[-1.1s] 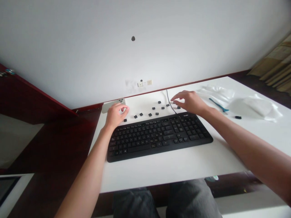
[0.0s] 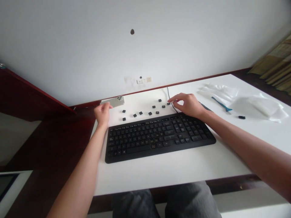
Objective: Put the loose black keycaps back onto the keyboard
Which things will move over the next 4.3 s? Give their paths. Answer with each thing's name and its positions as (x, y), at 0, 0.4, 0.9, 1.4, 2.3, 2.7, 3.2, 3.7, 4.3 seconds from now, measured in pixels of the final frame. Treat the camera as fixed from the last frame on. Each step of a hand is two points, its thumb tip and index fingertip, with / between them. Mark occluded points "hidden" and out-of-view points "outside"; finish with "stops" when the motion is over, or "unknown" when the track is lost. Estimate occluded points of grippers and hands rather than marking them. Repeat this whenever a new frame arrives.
black keycap: (124, 119) (124, 119) (124, 116) (123, 108) (121, 108) (124, 109) (149, 131) (150, 132) (151, 123)
left hand: (109, 103)/(111, 108) (124, 117)/(122, 116) (126, 118)/(124, 116) (123, 109)/(124, 107) (126, 112)/(124, 110) (126, 111)/(126, 109) (150, 136)/(157, 113) (152, 138)/(157, 111) (135, 112)/(136, 102)
right hand: (175, 103)/(169, 103) (174, 104)/(169, 105) (173, 104)/(168, 105) (169, 108)/(164, 110) (169, 109)/(164, 110) (169, 108)/(164, 109) (155, 137)/(151, 138) (156, 136)/(152, 137) (156, 127)/(151, 124)

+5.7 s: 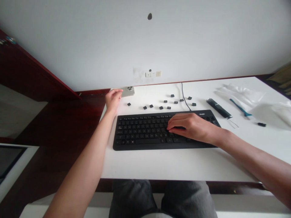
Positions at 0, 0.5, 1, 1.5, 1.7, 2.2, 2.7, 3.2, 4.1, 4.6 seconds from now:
black keycap: (129, 104) (129, 104) (129, 104) (129, 103) (129, 103) (139, 105) (141, 105) (147, 103) (135, 100) (135, 101)
left hand: (121, 93)/(122, 92) (122, 93)/(123, 92) (122, 94)/(123, 93) (132, 105)/(129, 100) (131, 106)/(128, 104) (139, 107)/(140, 104) (140, 107)/(142, 104) (145, 106)/(148, 104) (135, 103)/(134, 100) (135, 104)/(135, 101)
right hand: (172, 129)/(168, 132) (172, 131)/(169, 134) (170, 133)/(175, 139) (171, 126)/(168, 129) (178, 112)/(173, 113) (187, 100)/(183, 101) (189, 95)/(184, 96) (190, 93)/(185, 91) (177, 94)/(175, 92) (168, 98)/(166, 96)

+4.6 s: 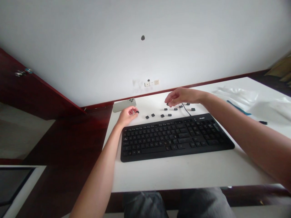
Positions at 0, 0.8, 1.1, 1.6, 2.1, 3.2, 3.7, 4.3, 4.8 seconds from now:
black keycap: (168, 104) (172, 117) (171, 122) hidden hidden hidden (154, 112) (166, 124) (177, 134)
left hand: (138, 114)/(138, 112) (138, 115)/(138, 113) (138, 115)/(138, 113) (138, 115)/(139, 112) (138, 115)/(139, 113) (159, 115)/(158, 115) (154, 114)/(154, 109) (142, 107)/(140, 105) (133, 107)/(131, 106)
right hand: (168, 107)/(166, 105) (174, 122)/(168, 121) (173, 126)/(169, 124) (170, 142)/(164, 138) (163, 131)/(165, 132) (160, 113)/(156, 115) (158, 113)/(153, 112) (179, 125)/(173, 118) (179, 136)/(175, 132)

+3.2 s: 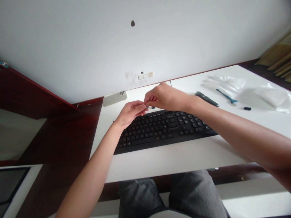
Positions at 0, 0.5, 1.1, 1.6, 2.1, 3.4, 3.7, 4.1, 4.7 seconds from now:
black keycap: hidden hidden (132, 106) (132, 106) (132, 106) (132, 106) (132, 106) (129, 104) (151, 112)
black keycap: hidden (142, 102) (155, 114) (166, 123) (165, 127) hidden hidden hidden hidden
left hand: (147, 105)/(147, 106) (142, 105)/(143, 100) (130, 99)/(129, 97) (122, 100)/(121, 99) (124, 101)/(124, 100) (127, 102)/(126, 101) (133, 108)/(132, 102) (133, 106)/(130, 104) (155, 117)/(151, 113)
right hand: (148, 104)/(144, 106) (145, 104)/(141, 103) (167, 115)/(163, 109) (168, 125)/(164, 122) (168, 126)/(166, 131) (171, 129)/(173, 135) (168, 124)/(164, 128) (166, 113)/(160, 114) (166, 109)/(163, 108)

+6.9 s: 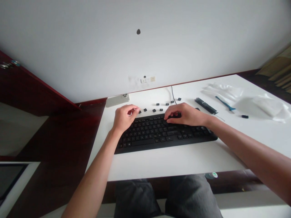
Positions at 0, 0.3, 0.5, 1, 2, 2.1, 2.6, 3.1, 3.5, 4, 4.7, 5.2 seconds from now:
left hand: (139, 109)/(139, 111) (136, 107)/(135, 111) (135, 107)/(135, 111) (136, 107)/(136, 112) (136, 107)/(135, 111) (136, 107)/(135, 111) (136, 107)/(136, 112) (136, 107)/(136, 112) (136, 107)/(135, 112) (124, 100)/(129, 107) (88, 99)/(103, 107) (93, 99)/(104, 106)
right hand: (167, 122)/(165, 121) (167, 124)/(165, 123) (167, 125)/(166, 125) (168, 127)/(161, 121) (169, 119)/(164, 115) (169, 119)/(164, 115) (169, 119)/(164, 115) (169, 119)/(164, 115) (166, 120)/(164, 118) (165, 122)/(164, 121) (165, 123)/(163, 121) (165, 123)/(161, 120)

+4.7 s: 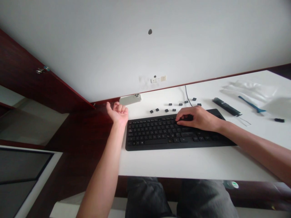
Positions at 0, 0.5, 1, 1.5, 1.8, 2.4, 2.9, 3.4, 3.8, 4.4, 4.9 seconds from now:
left hand: (106, 99)/(118, 106) (109, 99)/(119, 105) (111, 99)/(119, 105) (112, 99)/(119, 105) (112, 100)/(119, 105) (113, 99)/(120, 104) (113, 97)/(120, 104) (114, 97)/(120, 104) (115, 97)/(121, 104) (124, 97)/(125, 103) (122, 99)/(122, 105)
right hand: (179, 123)/(177, 121) (179, 123)/(174, 120) (179, 124)/(173, 120) (179, 123)/(176, 124) (179, 124)/(176, 124) (175, 130)/(171, 129) (172, 136)/(169, 137) (172, 136)/(170, 140) (171, 137)/(171, 141) (171, 139)/(175, 145) (170, 139)/(174, 144)

